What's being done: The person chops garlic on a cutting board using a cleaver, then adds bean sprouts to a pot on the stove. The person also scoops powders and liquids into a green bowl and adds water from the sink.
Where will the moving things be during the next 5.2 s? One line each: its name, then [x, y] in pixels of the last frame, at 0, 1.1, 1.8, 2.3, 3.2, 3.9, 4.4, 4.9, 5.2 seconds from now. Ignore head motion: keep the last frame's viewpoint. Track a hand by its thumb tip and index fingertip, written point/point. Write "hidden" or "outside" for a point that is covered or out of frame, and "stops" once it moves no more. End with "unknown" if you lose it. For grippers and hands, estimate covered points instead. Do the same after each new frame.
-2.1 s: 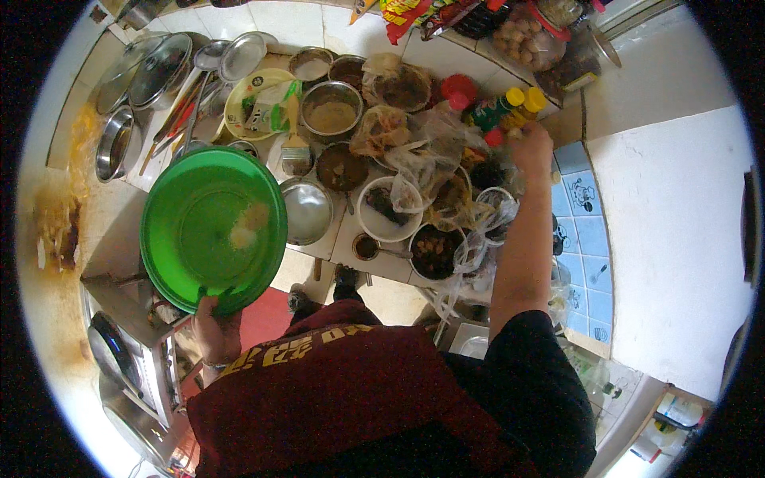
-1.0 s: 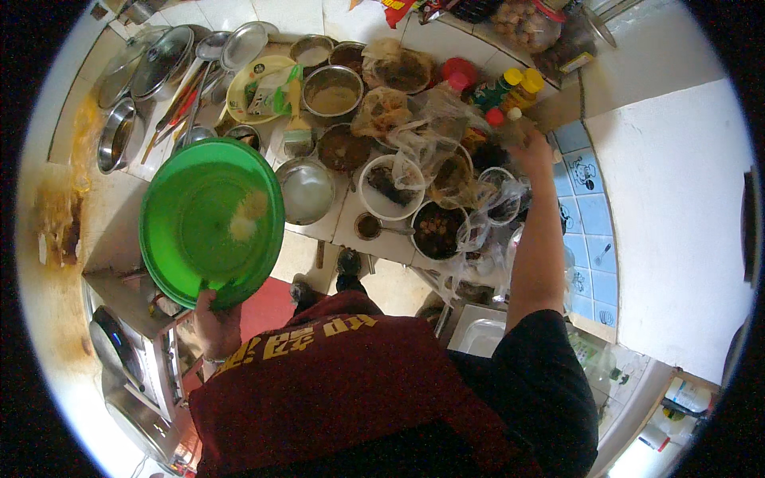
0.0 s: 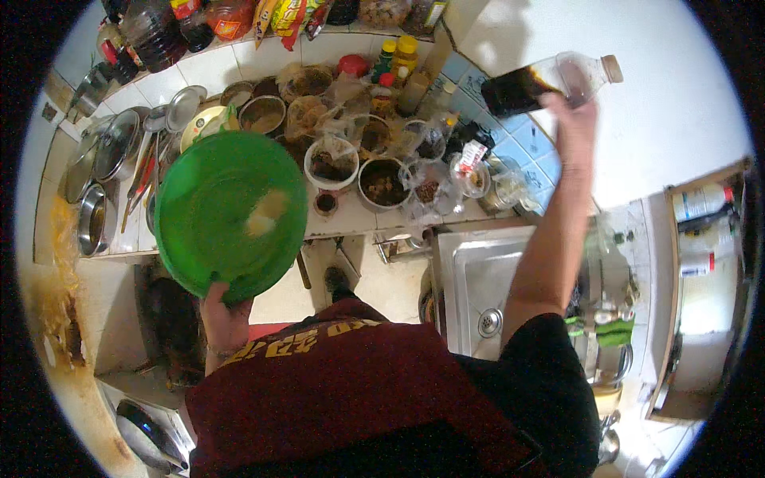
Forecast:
green plastic bowl: [229, 216] [433, 286] [447, 261] [453, 250] [260, 234] [257, 206] [441, 275] [541, 312] [554, 310]
clear bottle of dark sauce: [547, 85] [507, 308] [517, 283] [520, 269] [446, 106] hidden hidden hidden hidden
white sink faucet: hidden [613, 316] [613, 316] [613, 316] [613, 316] [616, 307] [617, 301] [613, 310] [608, 307]
left hand: [226, 279]/[225, 263] [398, 326]/[388, 301] [415, 304]/[404, 283] [424, 292]/[416, 275] [252, 292]/[249, 275] [266, 262]/[252, 251] [400, 305]/[398, 283] [521, 333]/[511, 309] [539, 328]/[530, 305]
right hand: [544, 86]/[562, 64] [517, 313]/[520, 307] [527, 286]/[529, 280] [526, 285]/[535, 268] [436, 105]/[461, 93] [413, 108]/[424, 94] [608, 288]/[620, 292] [621, 308]/[619, 316] [624, 315]/[619, 316]

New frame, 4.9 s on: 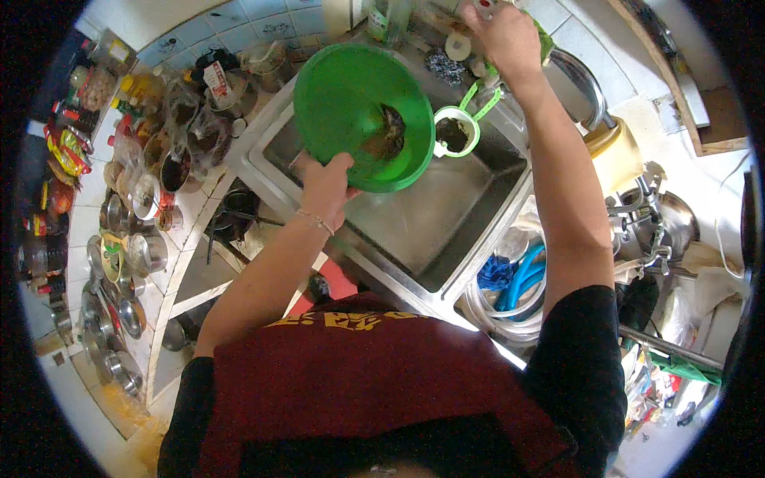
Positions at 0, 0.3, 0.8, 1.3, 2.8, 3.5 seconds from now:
green plastic bowl: [363, 117] [389, 99] [401, 111] [369, 83] [361, 83] [389, 85]
left hand: [349, 161]/[327, 148] [377, 135]/[350, 123] [382, 146]/[370, 141] [344, 133]/[307, 100] [344, 133]/[313, 114] [366, 130]/[336, 110]
right hand: [463, 13]/[485, 26] [486, 19]/[489, 27] [496, 15]/[488, 13] [498, 14]/[492, 14] [478, 28]/[478, 23] [489, 22]/[496, 30]

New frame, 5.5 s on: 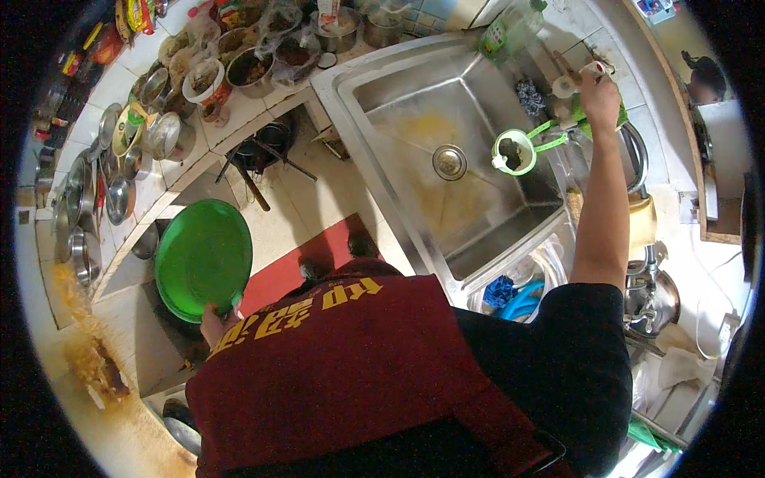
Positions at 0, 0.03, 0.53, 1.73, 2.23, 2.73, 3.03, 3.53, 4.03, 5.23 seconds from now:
green plastic bowl: [203, 261] [203, 259] [194, 229] [199, 240] [216, 244] [201, 296] [184, 378] [256, 434] outside outside
left hand: [231, 304]/[217, 300] [232, 304]/[217, 300] [211, 285]/[208, 282] [211, 297]/[213, 295] [253, 300]/[241, 289] [233, 319]/[237, 316] [219, 393]/[217, 387] [287, 434]/[288, 425] outside [271, 418]/[274, 412]
right hand: [583, 68]/[593, 81] [582, 67]/[592, 79] [604, 78]/[599, 69] [607, 73]/[611, 85] [588, 80]/[589, 67] [265, 213]/[255, 197] [246, 294]/[242, 285] [269, 323]/[270, 319] [201, 350]/[199, 340] [246, 362]/[249, 353]

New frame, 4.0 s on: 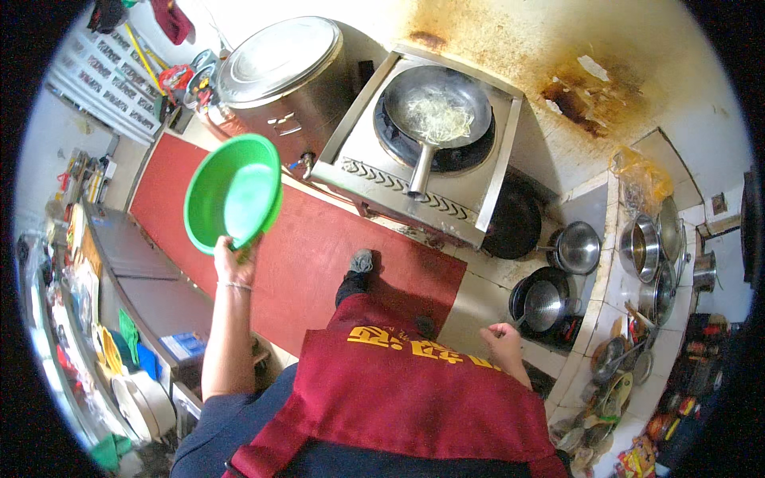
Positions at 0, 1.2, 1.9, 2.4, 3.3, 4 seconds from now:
green plastic bowl: [233, 194] [262, 43] [262, 43] [262, 43] [270, 41] [561, 321]
left hand: [228, 230]/[236, 224] [357, 227]/[359, 231] [364, 217]/[362, 214] [369, 219]/[369, 215] [260, 61]/[264, 61] [513, 323]/[521, 310]
right hand: [481, 332]/[487, 332] [427, 348]/[427, 354] [424, 371]/[425, 377] [420, 347]/[421, 354] [410, 329]/[408, 335] [507, 409]/[508, 402]

